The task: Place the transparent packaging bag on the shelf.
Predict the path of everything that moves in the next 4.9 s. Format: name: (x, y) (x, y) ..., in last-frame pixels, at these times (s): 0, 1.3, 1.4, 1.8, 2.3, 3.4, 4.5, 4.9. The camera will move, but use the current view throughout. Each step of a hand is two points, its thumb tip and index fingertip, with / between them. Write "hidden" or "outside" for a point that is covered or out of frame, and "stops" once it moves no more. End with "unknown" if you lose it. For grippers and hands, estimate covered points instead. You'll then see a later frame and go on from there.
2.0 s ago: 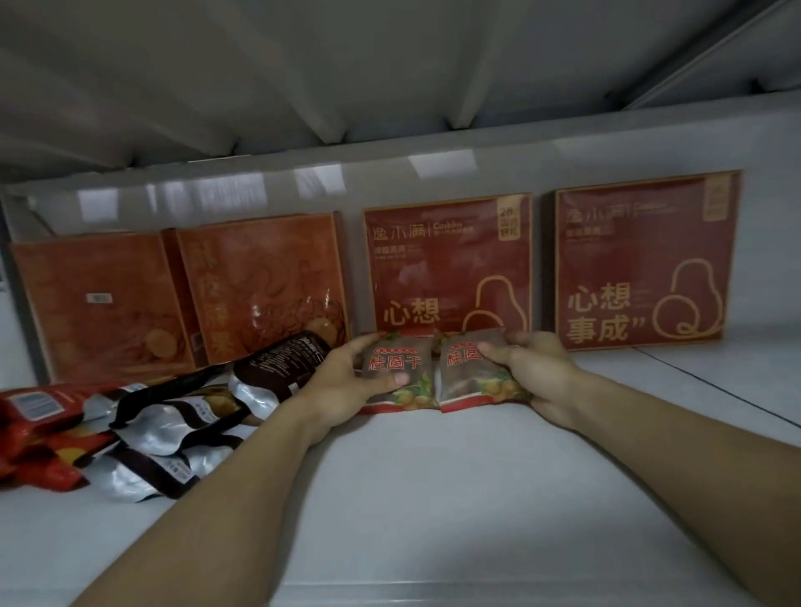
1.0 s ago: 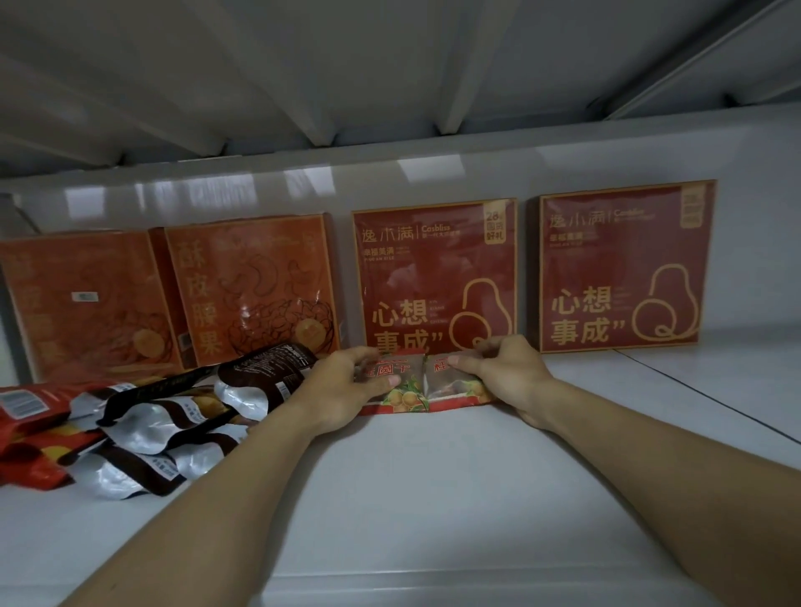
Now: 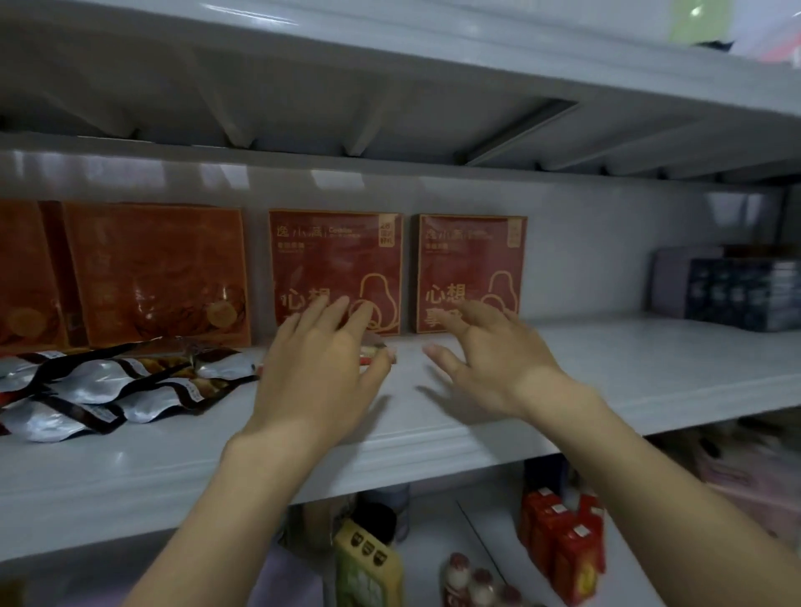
left hand: (392, 338)/(369, 288) outside outside outside outside outside outside outside
right hand: (427, 341)/(436, 306) outside outside unknown

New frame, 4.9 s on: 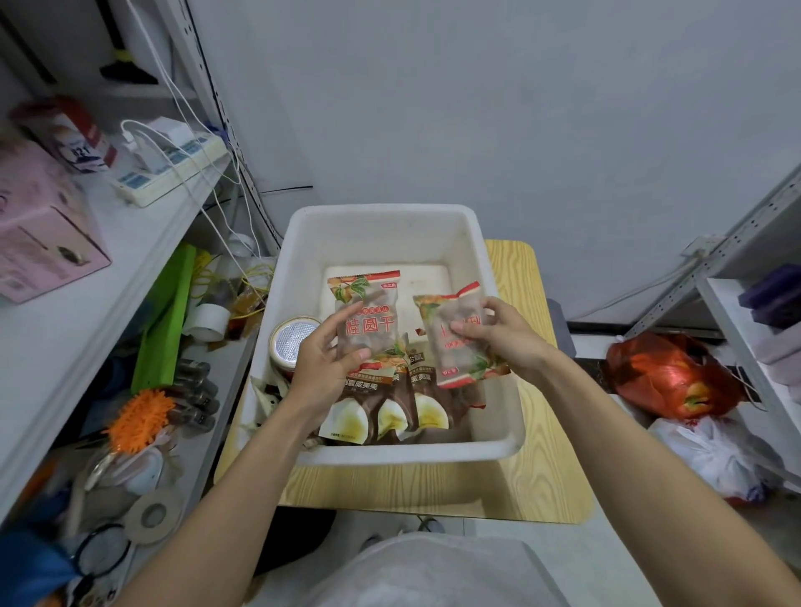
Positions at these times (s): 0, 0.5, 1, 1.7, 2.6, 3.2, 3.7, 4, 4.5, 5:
transparent red-edged snack bag: (369, 318) (326, 297) (3, 393) hidden hidden hidden hidden hidden hidden hidden
transparent red-edged snack bag: (461, 335) (406, 282) (155, 319) hidden hidden hidden hidden hidden hidden hidden
left hand: (369, 357)/(365, 302) (332, 333)/(317, 278) (72, 429)/outside unknown
right hand: (452, 330)/(460, 316) (412, 269)/(405, 263) (166, 287)/(153, 282) unknown

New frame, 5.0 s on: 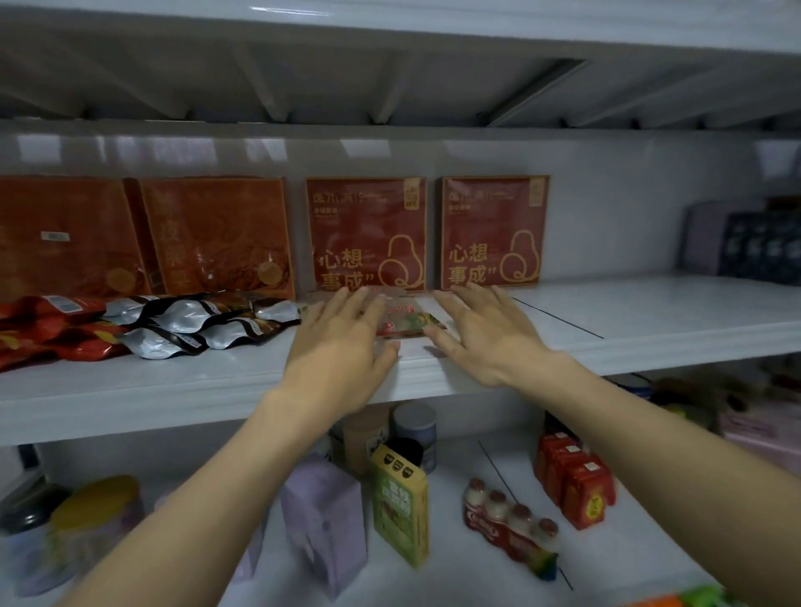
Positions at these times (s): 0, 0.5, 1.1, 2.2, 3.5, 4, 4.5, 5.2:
left hand: (400, 333)/(381, 282) (560, 365)/(539, 310) outside outside outside outside outside outside
right hand: (427, 324)/(436, 285) (615, 363)/(626, 313) outside outside outside outside outside outside

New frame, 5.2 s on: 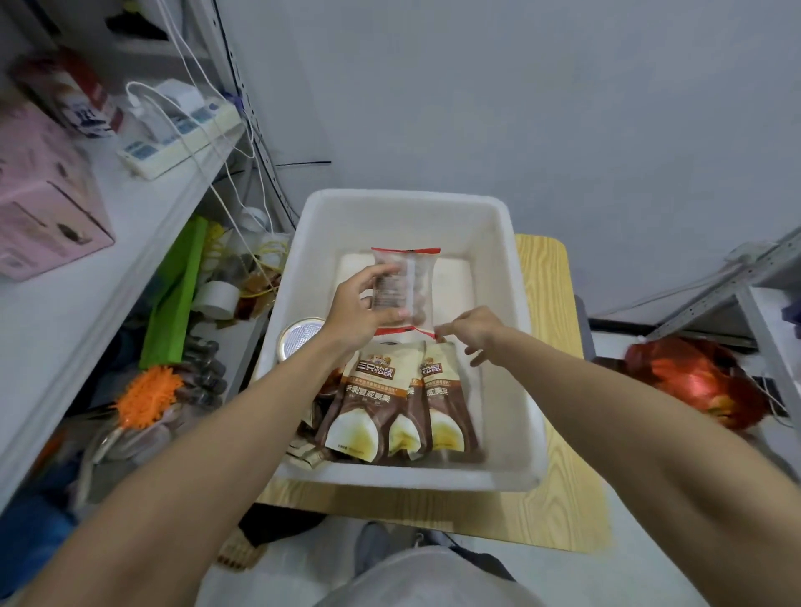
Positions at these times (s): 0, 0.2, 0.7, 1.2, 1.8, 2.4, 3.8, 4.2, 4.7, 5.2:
transparent red-edged snack bag: (403, 292) (405, 290) (401, 283) (385, 243) (283, 246) outside hidden hidden hidden hidden
transparent red-edged snack bag: (441, 339) (434, 341) (445, 325) (450, 252) (388, 254) (92, 334) hidden hidden hidden hidden
left hand: (412, 316)/(401, 269) (412, 312)/(399, 268) (407, 305)/(399, 261) (398, 272)/(385, 216) (309, 276)/(288, 199) outside unknown
right hand: (433, 331)/(451, 335) (427, 343)/(445, 349) (463, 306)/(459, 305) (488, 240)/(482, 228) (397, 182)/(396, 197) (60, 236)/(24, 257) unknown

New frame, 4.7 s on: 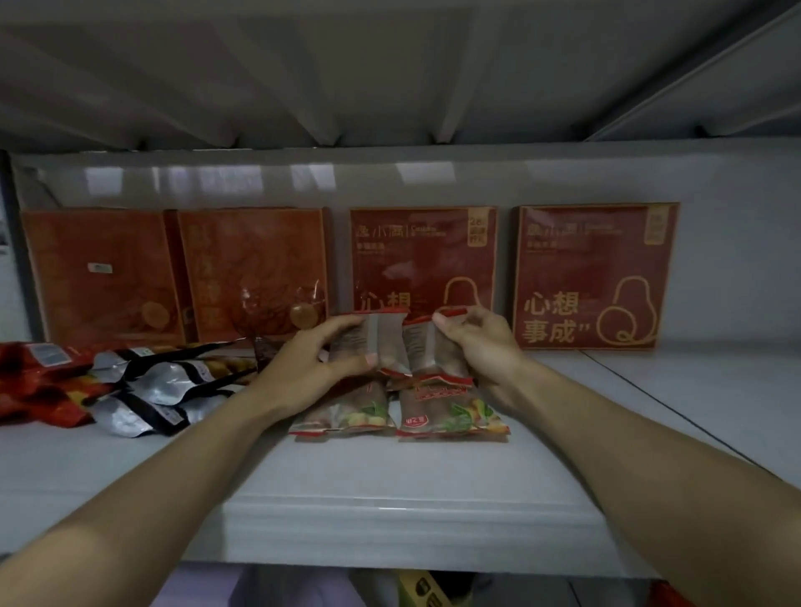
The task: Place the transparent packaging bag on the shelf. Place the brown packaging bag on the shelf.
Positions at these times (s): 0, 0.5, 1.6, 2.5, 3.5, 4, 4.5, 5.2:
transparent red-edged snack bag: (369, 347) (368, 351) (416, 392) stops
transparent red-edged snack bag: (436, 350) (435, 353) (486, 396) stops
left hand: (377, 356)/(374, 319) (369, 353)/(368, 323) (449, 390)/(439, 327) unknown
right hand: (432, 315)/(441, 316) (419, 320)/(446, 307) (494, 402)/(511, 355) unknown

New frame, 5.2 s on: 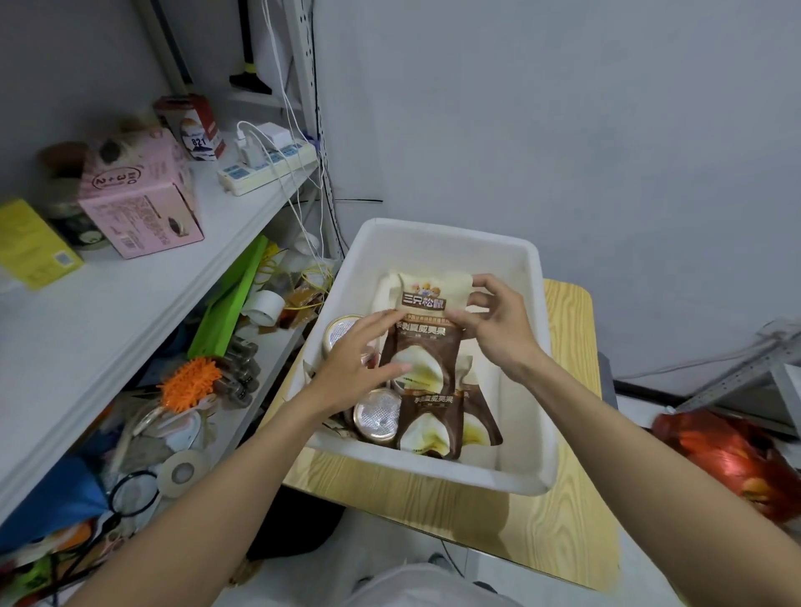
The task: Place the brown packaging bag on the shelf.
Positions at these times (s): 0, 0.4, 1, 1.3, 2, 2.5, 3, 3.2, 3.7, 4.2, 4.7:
brown and cream nut bag: (424, 334) (413, 336) (396, 345) (396, 349) (385, 347) (379, 344) (353, 270) (279, 261) hidden hidden hidden
brown and cream nut bag: (429, 419) (429, 419) (429, 419) (425, 410) (412, 407) (439, 353) (435, 246) (373, 231) hidden hidden hidden
left hand: (411, 364)/(409, 306) (416, 365)/(412, 322) (396, 369)/(394, 327) (397, 373)/(394, 329) (388, 369)/(382, 327) (383, 369)/(375, 325) (368, 298)/(345, 250) (301, 293)/(270, 239) unknown
right hand: (447, 313)/(456, 291) (444, 322)/(451, 302) (447, 378)/(466, 348) (435, 407)/(450, 374) (393, 422)/(411, 368) (444, 384)/(441, 337) (428, 272)/(431, 216) (370, 266)/(365, 203) outside unknown

